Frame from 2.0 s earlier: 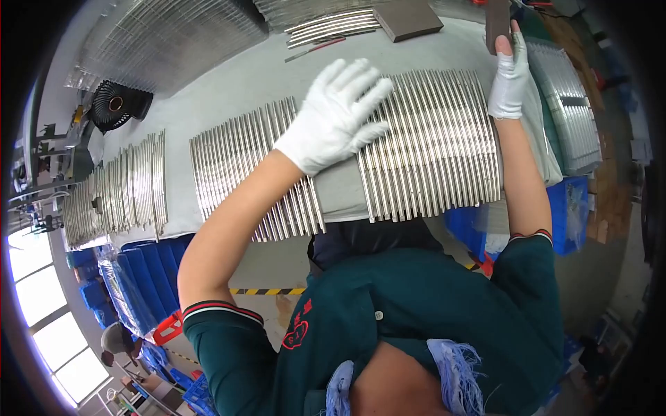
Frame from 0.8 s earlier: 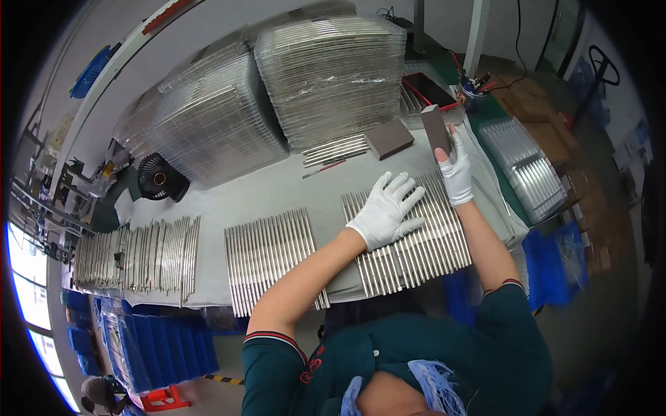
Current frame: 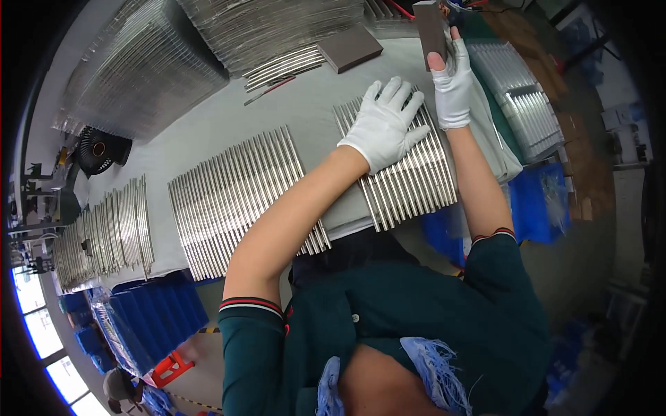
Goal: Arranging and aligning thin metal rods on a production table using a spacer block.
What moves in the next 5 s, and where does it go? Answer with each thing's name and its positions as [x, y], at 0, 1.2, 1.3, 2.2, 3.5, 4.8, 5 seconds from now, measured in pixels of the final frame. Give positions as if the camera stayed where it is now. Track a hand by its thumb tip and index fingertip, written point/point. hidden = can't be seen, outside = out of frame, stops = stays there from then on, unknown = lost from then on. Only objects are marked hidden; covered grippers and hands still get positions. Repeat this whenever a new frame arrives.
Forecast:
brown spacer block: [430, 31] [365, 74] [355, 90] [352, 103] [352, 103] [341, 81] [375, 20]
row of thin metal rods: [398, 166] [294, 185] [291, 189] [284, 191] [263, 195] [296, 189] [294, 190]
left hand: [428, 131]/[421, 95] [377, 212]/[374, 164] [369, 231]/[365, 182] [316, 252]/[287, 207] [222, 248]/[203, 236] [224, 204]/[192, 192] [364, 231]/[346, 174]
right hand: [425, 52]/[453, 28] [373, 104]/[377, 56] [365, 121]/[360, 75] [397, 16]/[414, 15] unknown

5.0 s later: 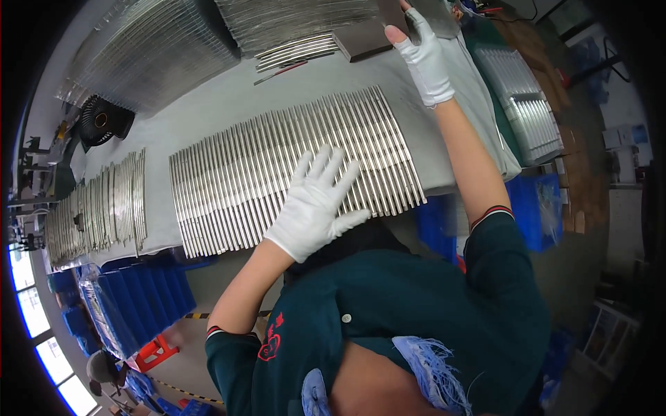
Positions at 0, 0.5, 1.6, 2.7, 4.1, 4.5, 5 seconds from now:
brown spacer block: [392, 15] [337, 62] [387, 29] [405, 29] [407, 27] stops
row of thin metal rods: [298, 172] [294, 173] [303, 166] [301, 171] [288, 174] [287, 170] [274, 173]
left hand: [364, 217]/[351, 160] [423, 218]/[431, 180] [399, 246]/[403, 187] [400, 240]/[402, 187] [386, 236]/[389, 185] [351, 246]/[348, 195] [360, 244]/[359, 186]
right hand: [385, 30]/[399, 5] [347, 71]/[340, 57] [414, 29]/[378, 24] [428, 26]/[404, 19] [434, 31]/[402, 22] stops

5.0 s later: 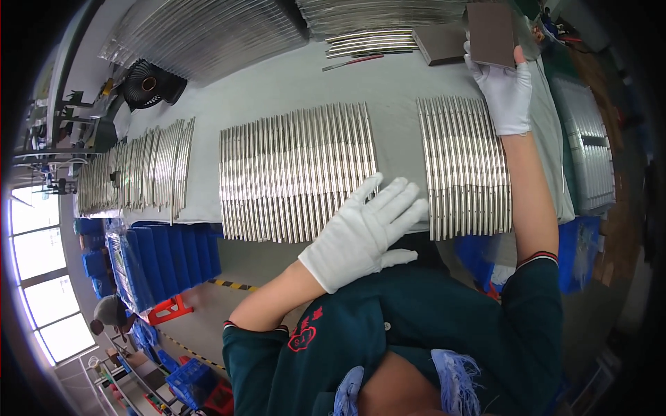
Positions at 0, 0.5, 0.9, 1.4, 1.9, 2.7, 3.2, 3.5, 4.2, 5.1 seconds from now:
brown spacer block: [491, 34] [492, 35] [491, 34] [493, 35] [495, 36] [493, 35] [471, 43] [497, 31] [449, 70] [451, 125]
row of thin metal rods: [333, 168] [333, 170] [332, 172] [334, 173] [332, 171] [382, 169] [392, 167] [409, 168] [431, 168] [431, 170]
left hand: [406, 259]/[419, 201] [403, 258]/[412, 202] [385, 257]/[393, 205] [410, 262]/[430, 215] [347, 249]/[340, 194] [349, 240]/[344, 194] [386, 247]/[388, 200] [383, 246]/[368, 175] [416, 241]/[418, 188] [409, 238]/[424, 190]
right hand: [517, 49]/[488, 35] [513, 48]/[485, 35] [518, 52]/[489, 35] [515, 49]/[488, 34] [518, 54]/[492, 35] [515, 50]/[486, 33] [491, 57]/[468, 47] [516, 49]/[490, 33] [458, 110]/[459, 59] [457, 136]/[479, 103]

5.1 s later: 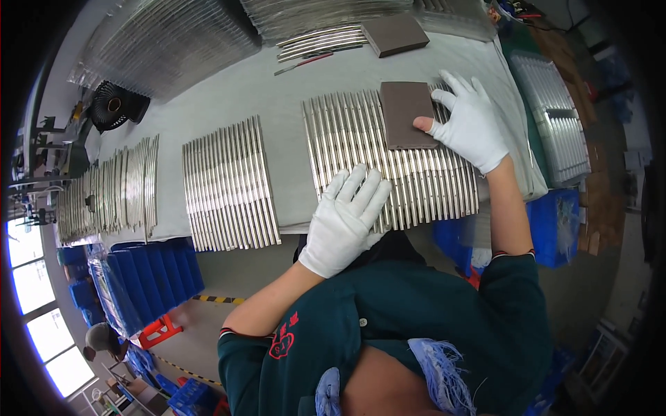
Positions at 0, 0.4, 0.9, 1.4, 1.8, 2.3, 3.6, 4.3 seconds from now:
brown spacer block: [408, 114] [387, 128] [420, 74] [400, 130] [390, 128] [408, 125] [454, 64] [368, 135]
left hand: [376, 231]/[385, 181] [381, 229]/[386, 182] [383, 232]/[392, 189] [396, 239]/[394, 202] [400, 237]/[395, 204] [399, 237]/[395, 202] [377, 229]/[391, 184] [393, 236]/[396, 205]
right hand: [414, 124]/[435, 89] [390, 153]/[418, 107] [433, 100]/[431, 55] [418, 150]/[393, 102] [412, 143]/[377, 107] [427, 143]/[401, 97] [454, 85]/[475, 49] [403, 141]/[363, 115]

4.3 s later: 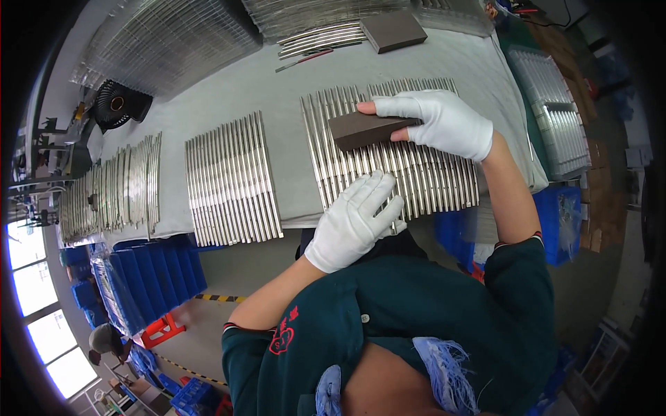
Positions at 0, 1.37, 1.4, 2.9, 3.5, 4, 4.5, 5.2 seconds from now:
brown spacer block: [368, 129] [468, 50] [467, 50] [444, 120] [478, 45] [492, 46] [463, 53] [305, 101]
row of thin metal rods: [391, 156] [398, 149] [398, 149] [394, 152] [395, 150] [393, 148] [400, 147] [239, 180]
left hand: [394, 230]/[398, 198] [380, 182]/[356, 144] [392, 188]/[378, 146] [439, 227]/[439, 188] [433, 230]/[438, 183] [354, 172]/[316, 141] [378, 190]/[348, 149] [305, 224]/[296, 202]
right hand: [403, 135]/[364, 109] [468, 71]/[490, 42] [467, 71]/[489, 42] [454, 134]/[429, 89] [473, 64]/[501, 39] [488, 61]/[513, 45] [464, 71]/[486, 44] [323, 117]/[309, 67]

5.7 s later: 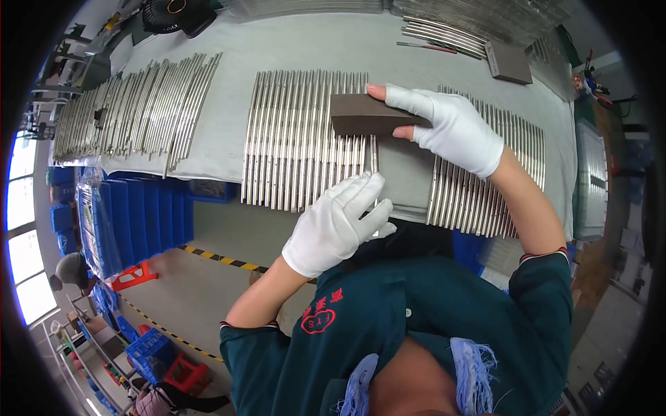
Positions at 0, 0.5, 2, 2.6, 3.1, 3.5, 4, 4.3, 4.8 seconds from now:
brown spacer block: [373, 114] [375, 44] [557, 76] [359, 41] [316, 33] [307, 44] [312, 44] [289, 44] [337, 44]
row of thin metal rods: [310, 140] [312, 138] [384, 137] [382, 147] [291, 137] [328, 142] [331, 142] [316, 138] [346, 144]
left hand: [381, 234]/[385, 202] [382, 229]/[378, 203] [392, 249]/[405, 191] [400, 243]/[419, 198] [337, 227]/[329, 168] [349, 233]/[353, 184] [348, 236]/[355, 195] [333, 232]/[337, 192] [364, 245]/[377, 211]
right hand: [404, 140]/[375, 92] [391, 67]/[392, 17] [561, 96]/[565, 77] [401, 40]/[358, 61] [354, 24]/[314, 49] [334, 38]/[303, 60] [340, 39]/[309, 56] [316, 38]/[287, 58] [370, 38]/[332, 60]

